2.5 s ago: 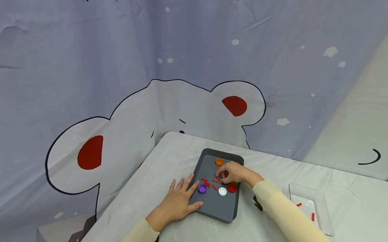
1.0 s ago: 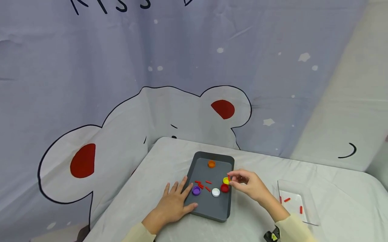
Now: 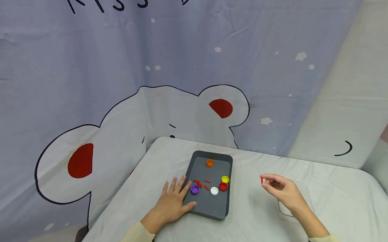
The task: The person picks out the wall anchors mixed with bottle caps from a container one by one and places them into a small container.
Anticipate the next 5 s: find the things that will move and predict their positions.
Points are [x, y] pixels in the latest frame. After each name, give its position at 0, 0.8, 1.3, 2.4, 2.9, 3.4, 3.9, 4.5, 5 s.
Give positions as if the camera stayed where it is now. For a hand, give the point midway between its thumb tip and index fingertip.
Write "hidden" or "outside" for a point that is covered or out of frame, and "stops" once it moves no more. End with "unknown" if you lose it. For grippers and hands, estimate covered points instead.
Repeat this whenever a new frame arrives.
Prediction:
red wall anchor: [262, 180] [292, 182] [299, 181] [289, 194] stops
right hand: [258, 180] [287, 182] [295, 181] [267, 172] [242, 170] [226, 169] [214, 169] [207, 173] [204, 178]

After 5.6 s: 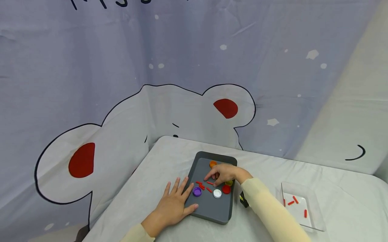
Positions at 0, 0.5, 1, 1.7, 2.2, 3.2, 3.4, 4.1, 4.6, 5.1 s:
red wall anchor: [210, 183] [210, 182] [209, 182] [215, 168] [236, 171] [287, 185] [294, 187] [292, 208] stops
right hand: [207, 182] [208, 182] [208, 182] [213, 169] [232, 171] [281, 183] [288, 186] [303, 192] [290, 185] [259, 174]

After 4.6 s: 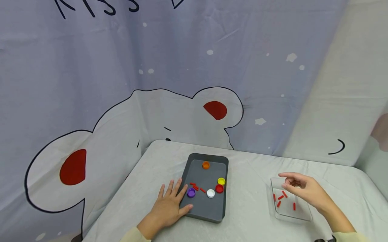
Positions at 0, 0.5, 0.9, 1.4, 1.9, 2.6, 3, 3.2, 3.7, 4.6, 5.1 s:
right hand: [278, 180] [248, 171] [229, 168] [208, 169] [197, 174] [193, 181] stops

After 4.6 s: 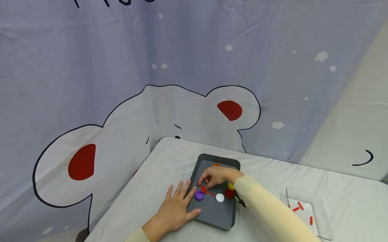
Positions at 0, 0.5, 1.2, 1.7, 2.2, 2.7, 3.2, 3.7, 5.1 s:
red wall anchor: [202, 186] [203, 186] [203, 185] [203, 185] [203, 185] [204, 180] [211, 176] [227, 175] [286, 184]
right hand: [201, 186] [201, 185] [201, 184] [201, 184] [201, 184] [203, 178] [210, 175] [226, 175] [284, 183]

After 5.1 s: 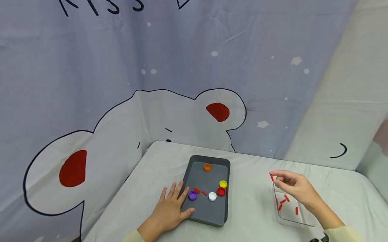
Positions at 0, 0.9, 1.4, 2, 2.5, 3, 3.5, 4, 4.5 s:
red wall anchor: [272, 177] [286, 182] [285, 182] [280, 200] stops
right hand: [269, 178] [283, 182] [283, 182] [274, 174] [249, 171] [231, 173] [215, 175] [205, 176] [199, 179]

